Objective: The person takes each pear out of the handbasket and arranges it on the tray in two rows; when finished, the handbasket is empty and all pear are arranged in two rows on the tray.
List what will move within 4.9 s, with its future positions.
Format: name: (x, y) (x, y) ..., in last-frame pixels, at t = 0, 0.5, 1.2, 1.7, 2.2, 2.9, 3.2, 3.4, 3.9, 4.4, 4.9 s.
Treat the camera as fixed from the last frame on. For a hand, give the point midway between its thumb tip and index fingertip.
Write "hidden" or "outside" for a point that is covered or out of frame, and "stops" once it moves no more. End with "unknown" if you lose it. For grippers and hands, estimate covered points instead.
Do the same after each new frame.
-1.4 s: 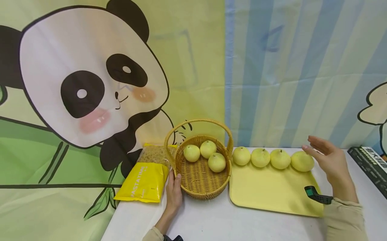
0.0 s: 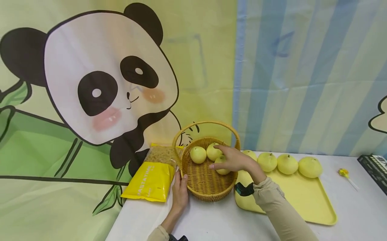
yellow-green pear: (222, 165) (223, 166) (217, 167) (214, 168) (210, 169) (214, 164) (224, 164) (231, 163) (248, 163) (256, 168) (253, 174)
right hand: (210, 156) (212, 157) (210, 162) (207, 166) (202, 168) (209, 161) (221, 160) (229, 159) (247, 158) (254, 163) (249, 171)

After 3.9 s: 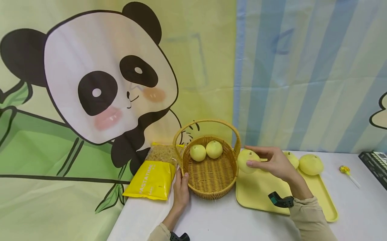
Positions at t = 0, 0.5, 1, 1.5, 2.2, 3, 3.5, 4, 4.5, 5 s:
yellow-green pear: (248, 161) (256, 166) (253, 172) stops
right hand: (247, 156) (254, 161) (249, 169) (250, 171) (251, 171) (249, 166) (232, 164) (204, 151) (193, 146) (190, 154)

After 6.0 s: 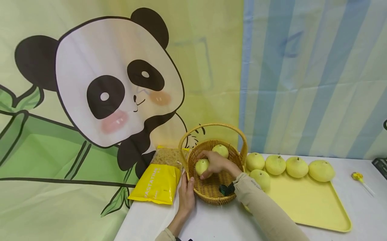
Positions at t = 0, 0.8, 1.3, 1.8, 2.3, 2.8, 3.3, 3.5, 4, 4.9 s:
yellow-green pear: (203, 167) (211, 168) (232, 176) (263, 172) (280, 168) (281, 172) (280, 178) (280, 180) (280, 183) (280, 183)
right hand: (197, 170) (204, 168) (226, 174) (259, 168) (279, 163) (279, 168) (279, 174) (278, 176) stops

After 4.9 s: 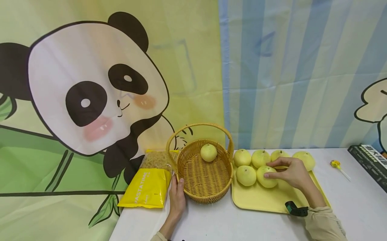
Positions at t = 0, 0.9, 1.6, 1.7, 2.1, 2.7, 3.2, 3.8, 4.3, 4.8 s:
yellow-green pear: (209, 153) (209, 153) (208, 152) (208, 152) (206, 152) (203, 158) (200, 158) (209, 165) (238, 170) (271, 170)
right hand: (266, 171) (234, 165) (204, 149) (203, 149) (202, 150) (197, 156) (194, 157) (203, 163) (234, 167) (269, 165)

